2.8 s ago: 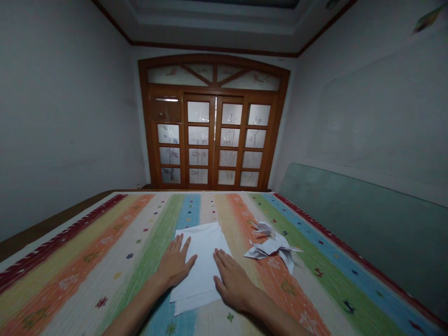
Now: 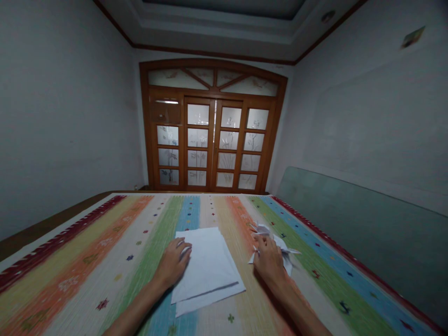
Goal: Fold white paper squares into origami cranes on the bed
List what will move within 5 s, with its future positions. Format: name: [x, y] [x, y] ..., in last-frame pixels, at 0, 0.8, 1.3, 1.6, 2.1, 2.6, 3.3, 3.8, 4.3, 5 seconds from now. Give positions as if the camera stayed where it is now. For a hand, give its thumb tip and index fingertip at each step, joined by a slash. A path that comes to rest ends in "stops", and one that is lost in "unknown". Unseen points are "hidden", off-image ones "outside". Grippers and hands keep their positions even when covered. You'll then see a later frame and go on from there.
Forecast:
white origami paper (crane / creased sheet): [266, 248] [232, 265] [220, 285] [219, 287] [216, 284] [213, 280] [221, 284] [215, 277] [217, 275] [219, 281]
left hand: [188, 250]/[191, 248] [205, 265]/[210, 265] [215, 282]/[218, 278] [211, 288]/[214, 288] [211, 280]/[216, 280] [213, 280]/[213, 258] [222, 283]/[221, 273] [216, 269]/[210, 266] [215, 273]/[216, 269] [219, 274]/[211, 264]
right hand: [262, 251]/[254, 239] [240, 257]/[238, 248] [225, 276]/[223, 262] [223, 281]/[218, 262] [222, 276]/[219, 274] [223, 288]/[216, 284] [224, 275]/[224, 259] [222, 281]/[220, 279] [224, 272]/[220, 274] [222, 272]/[221, 267]

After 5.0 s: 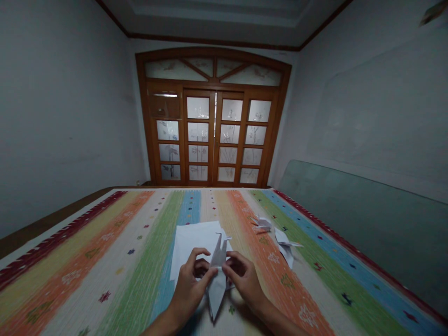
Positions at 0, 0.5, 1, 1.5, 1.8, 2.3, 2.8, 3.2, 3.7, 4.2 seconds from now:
white origami paper (crane / creased sheet): [218, 275] [218, 279] [218, 279] [216, 283] [215, 283] [216, 283] [216, 289] [221, 292] stops
left hand: [218, 267]/[210, 258] [216, 265]/[216, 269] [219, 269]/[217, 267] [221, 273]/[220, 259] [221, 272]/[216, 257] [220, 268]/[215, 269] [220, 266]/[215, 268] [223, 270]/[218, 272] [220, 269]/[224, 268] [223, 272]/[227, 268]
right hand: [221, 266]/[221, 261] [218, 268]/[223, 263] [217, 270]/[220, 268] [219, 274]/[220, 277] [219, 273]/[220, 276] [221, 271]/[225, 276] [218, 278]/[222, 277] [215, 289]/[218, 272] [222, 288]/[220, 269] [222, 290]/[220, 271]

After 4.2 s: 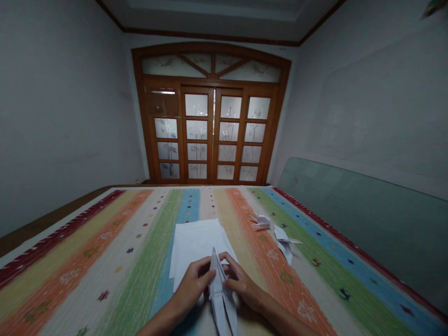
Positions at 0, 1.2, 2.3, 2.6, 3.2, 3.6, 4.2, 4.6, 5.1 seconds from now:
white origami paper (crane / creased sheet): [219, 288] [220, 282] [219, 276] [219, 275] [217, 277] [218, 274] [219, 273] [217, 271] [217, 268]
left hand: [222, 270]/[226, 266] [217, 269]/[215, 251] [217, 265]/[218, 253] [215, 263]/[219, 253] [213, 264]/[216, 259] [215, 269]/[210, 251] [212, 266]/[214, 268] [213, 262]/[212, 254] [213, 266]/[216, 256]
right hand: [221, 287]/[219, 269] [224, 267]/[222, 254] [221, 262]/[226, 261] [221, 269]/[227, 260] [217, 271]/[223, 263] [218, 267]/[224, 254] [227, 269]/[224, 276] [226, 269]/[221, 274] [222, 266]/[222, 267]

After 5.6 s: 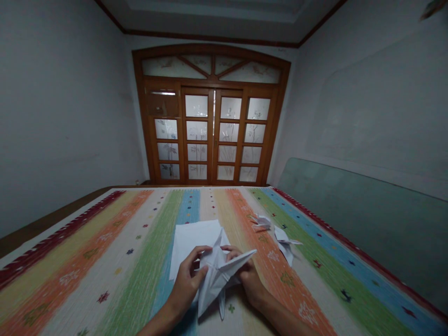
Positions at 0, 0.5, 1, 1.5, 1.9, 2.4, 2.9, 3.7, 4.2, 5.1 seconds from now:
white origami paper (crane / creased sheet): [216, 273] [218, 273] [224, 271] [220, 277] [222, 277] [221, 278] [221, 265] [216, 249] [214, 251] [212, 253]
left hand: [209, 264]/[212, 253] [206, 266]/[210, 256] [217, 279]/[216, 248] [217, 276]/[215, 258] [211, 273]/[213, 255] [213, 273]/[207, 255] [209, 259]/[203, 267] [196, 253]/[195, 252] [194, 248]/[191, 251] [203, 258]/[186, 231]
right hand: [230, 270]/[228, 268] [232, 269]/[228, 260] [226, 264]/[226, 258] [224, 271]/[222, 259] [227, 267]/[225, 257] [227, 269]/[225, 261] [231, 261]/[229, 252] [237, 253]/[238, 247] [236, 250]/[238, 246] [240, 242]/[240, 258]

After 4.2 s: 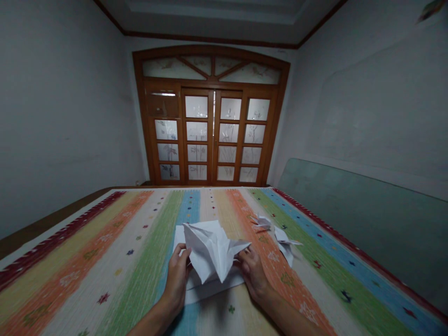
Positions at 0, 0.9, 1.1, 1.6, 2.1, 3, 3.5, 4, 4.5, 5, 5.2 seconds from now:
white origami paper (crane / creased sheet): [214, 252] [211, 253] [212, 253] [210, 256] [208, 248] [205, 251] [203, 254] [201, 256] [204, 256] [205, 254] [207, 254]
left hand: [194, 249]/[191, 251] [203, 259]/[186, 232] [197, 255]/[186, 237] [194, 261]/[198, 242] [192, 252]/[188, 227] [177, 259]/[190, 245] [203, 269]/[207, 250] [205, 270]/[201, 247] [205, 269]/[200, 247] [205, 258]/[202, 245] [210, 256]/[206, 241]
right hand: [236, 251]/[237, 246] [240, 243]/[240, 259] [238, 244]/[241, 261] [235, 246]/[241, 263] [235, 245]/[238, 247] [228, 264]/[223, 262] [226, 272]/[211, 267] [204, 255]/[198, 241] [207, 241]/[206, 228] [212, 237]/[214, 225] [212, 238]/[214, 225]

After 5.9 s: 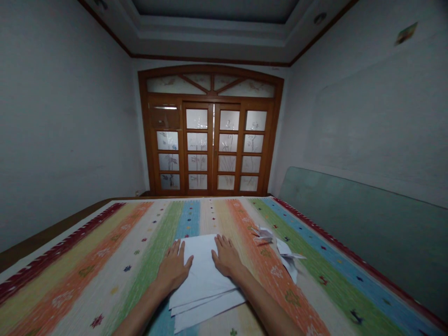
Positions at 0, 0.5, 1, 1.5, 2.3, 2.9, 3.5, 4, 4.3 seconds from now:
small white origami crane: [264, 235] [264, 235] [264, 235] [264, 235] [261, 233] [259, 232] [240, 228] [200, 252] [203, 256]
right hand: [213, 251]/[216, 238] [214, 250]/[217, 238] [216, 251]/[212, 249] [217, 251]/[211, 248] [258, 238]/[252, 231] [259, 238]/[261, 233] [242, 229]/[239, 233] [206, 246]/[209, 251] [207, 252]/[209, 256]

